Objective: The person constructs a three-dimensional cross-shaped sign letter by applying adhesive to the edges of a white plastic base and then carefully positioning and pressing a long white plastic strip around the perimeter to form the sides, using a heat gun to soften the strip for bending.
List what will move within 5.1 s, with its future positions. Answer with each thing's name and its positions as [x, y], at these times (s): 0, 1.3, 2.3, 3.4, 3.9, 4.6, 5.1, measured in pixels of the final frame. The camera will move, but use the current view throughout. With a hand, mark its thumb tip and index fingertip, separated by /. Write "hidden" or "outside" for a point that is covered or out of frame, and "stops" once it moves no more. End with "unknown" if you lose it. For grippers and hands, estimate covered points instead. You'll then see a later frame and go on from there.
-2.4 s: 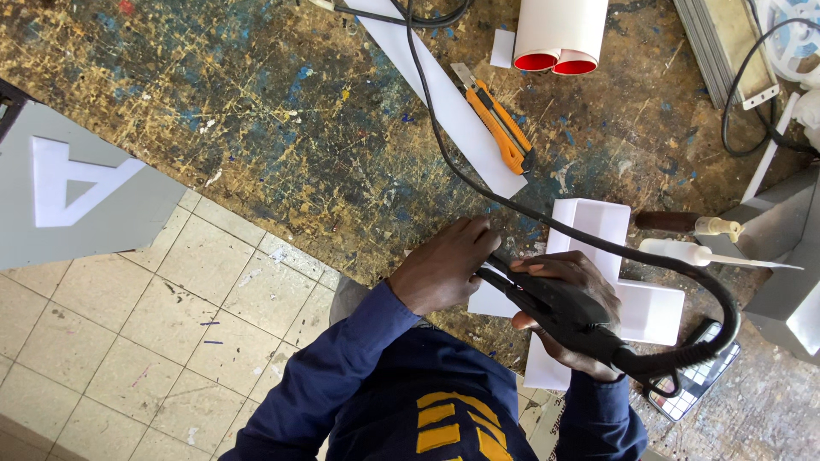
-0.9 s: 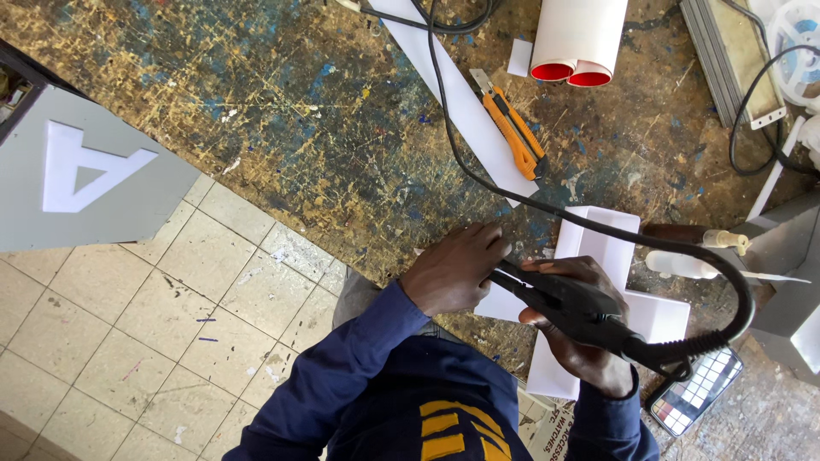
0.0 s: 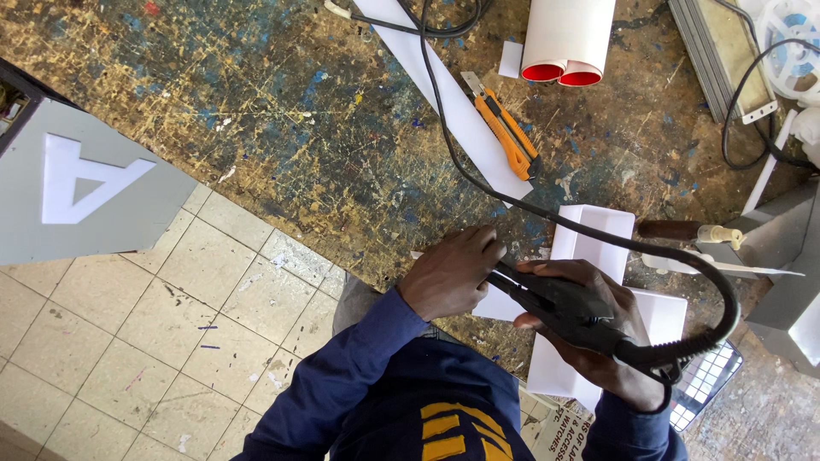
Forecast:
left hand: [481, 281]/[494, 259] [481, 279]/[495, 257] [482, 281]/[488, 251] [479, 275]/[489, 245] [454, 280]/[482, 255] [416, 271]/[444, 238] [431, 269]/[453, 247]
right hand: [519, 321]/[538, 273] [523, 314]/[540, 274] [524, 311]/[542, 273] [534, 313]/[540, 275] [524, 316]/[544, 276] stops

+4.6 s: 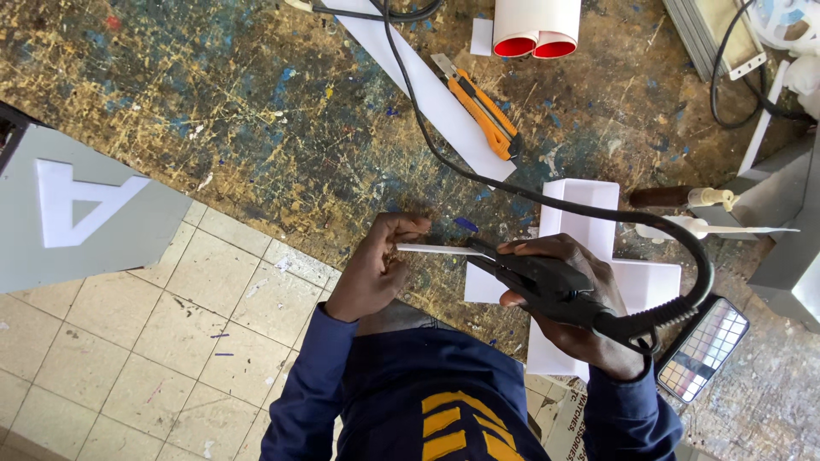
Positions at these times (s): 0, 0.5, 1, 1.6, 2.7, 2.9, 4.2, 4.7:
black corded heating tongs: [545, 283] [542, 283] [531, 279] [534, 294] [678, 207] [686, 203] [605, 116] [605, 116]
white cross-shaped plastic letter: [574, 282] [572, 281] [570, 291] [569, 301] [576, 280] [580, 279] [591, 298] [580, 275]
left hand: [398, 261]/[421, 225] [413, 258]/[433, 233] [408, 255]/[432, 233] [389, 254]/[409, 232] [377, 246]/[389, 240] [380, 242]/[394, 240] [469, 263]/[474, 253] [483, 261]/[484, 254]
right hand: [506, 294]/[518, 254] [503, 294]/[518, 254] [490, 302]/[504, 270] [482, 322]/[501, 300] [656, 239]/[671, 175] [666, 236]/[673, 176] [614, 191]/[635, 149] [667, 225]/[720, 212]

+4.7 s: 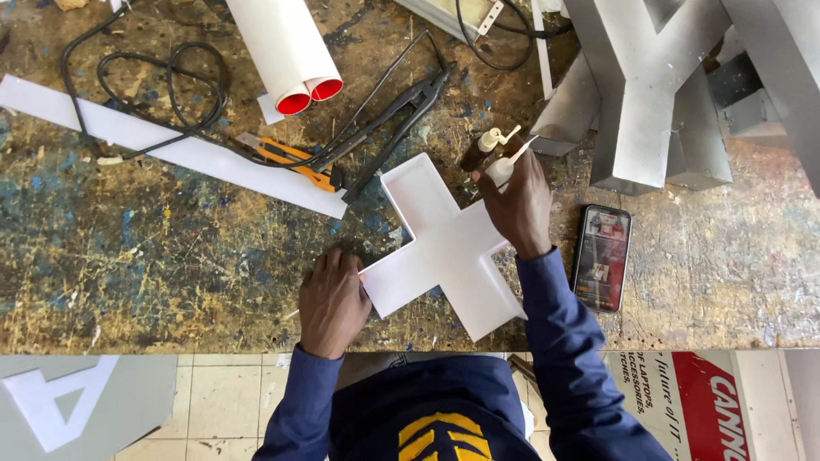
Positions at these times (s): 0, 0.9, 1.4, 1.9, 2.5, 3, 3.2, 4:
white glue bottle with long nozzle: [501, 170] [515, 182] [487, 256] [460, 266] [447, 273] [456, 270] [443, 279] [480, 260]
right hand: [476, 176]/[506, 144] [492, 200]/[519, 141] [474, 273]/[486, 238] [447, 279]/[458, 252] [439, 285]/[449, 260] [448, 283]/[459, 258] [433, 293]/[444, 271] [471, 269]/[488, 250]

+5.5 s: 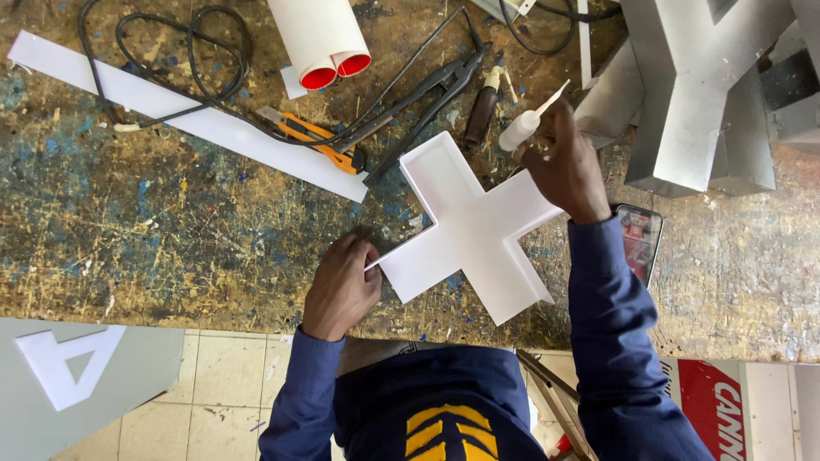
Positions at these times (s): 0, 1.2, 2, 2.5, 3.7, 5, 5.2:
left hand: [370, 274]/[372, 267] [369, 275]/[371, 267] [367, 275]/[375, 252] [378, 269]/[378, 243] [392, 249]/[373, 244] stops
right hand: [523, 153]/[540, 112] [496, 199]/[489, 188] [495, 197]/[491, 189] stops

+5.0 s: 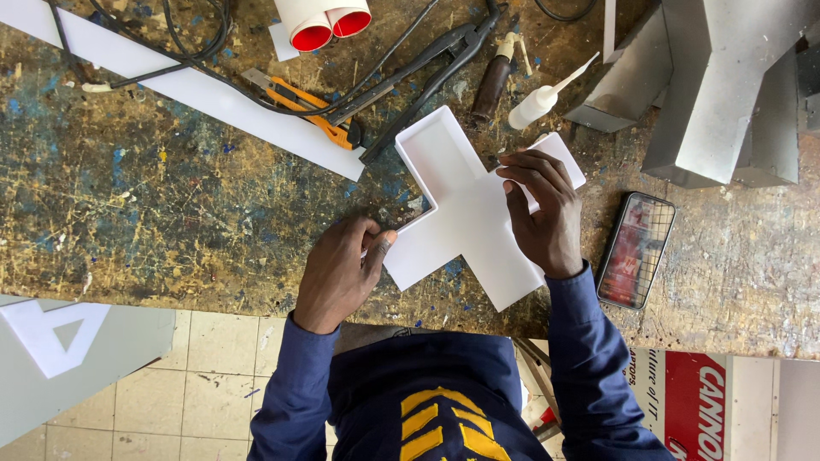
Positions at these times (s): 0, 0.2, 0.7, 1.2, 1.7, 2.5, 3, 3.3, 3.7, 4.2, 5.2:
long white plastic strip: [179, 83] [179, 83] [179, 83] [179, 83] [166, 84] [190, 167] [406, 193] [360, 146] [311, 166] [385, 169] [408, 196]
left hand: [393, 235]/[376, 236] [390, 234]/[377, 230] [413, 218]/[406, 203] [400, 219]/[394, 182] [302, 167]/[306, 133] [315, 207]/[330, 183] [119, 175]/[130, 151] outside/[39, 232] [191, 180]/[190, 141] [154, 169]/[121, 116] [255, 194]/[208, 134]
right hand: [507, 178]/[498, 172] [507, 177]/[498, 174] [508, 179]/[498, 175] [512, 182]/[503, 177] [452, 211]/[443, 199] [391, 229]/[348, 215] [615, 251]/[608, 237] [602, 215]/[604, 217] [553, 221]/[550, 218] [592, 199]/[586, 189] [603, 235]/[600, 226]

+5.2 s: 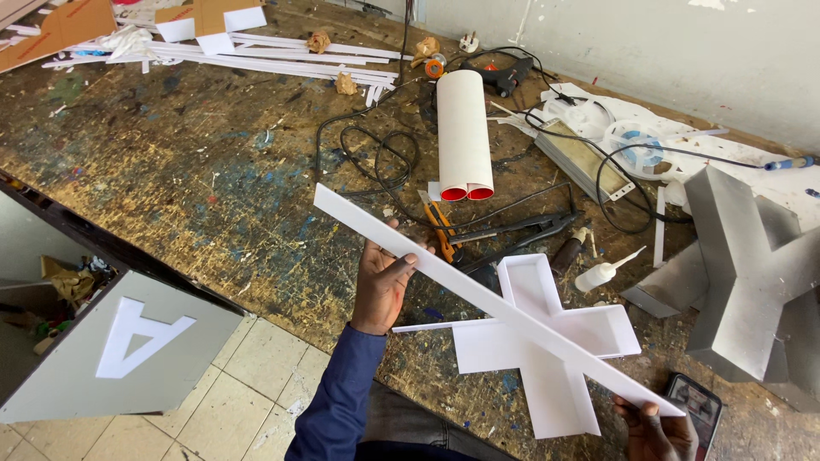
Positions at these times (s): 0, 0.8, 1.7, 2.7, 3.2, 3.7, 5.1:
white cross-shaped plastic letter: [541, 339] [541, 339] [541, 339] [542, 356] [516, 379] [557, 426] [547, 381]
long white plastic strip: [493, 303] [466, 334] [520, 356] [390, 349] [350, 329] [343, 318] [409, 285]
left hand: [412, 258]/[393, 220] [347, 253]/[375, 216] [286, 191]/[290, 174] [434, 340]/[474, 311] [386, 329]/[421, 303] [383, 329]/[421, 307] [497, 316]/[506, 303]
right hand: [652, 408]/[649, 401] [619, 414]/[607, 381] [565, 414]/[562, 391] [570, 332]/[579, 326] [554, 396]/[558, 389] [602, 460]/outside [556, 330]/[558, 314]

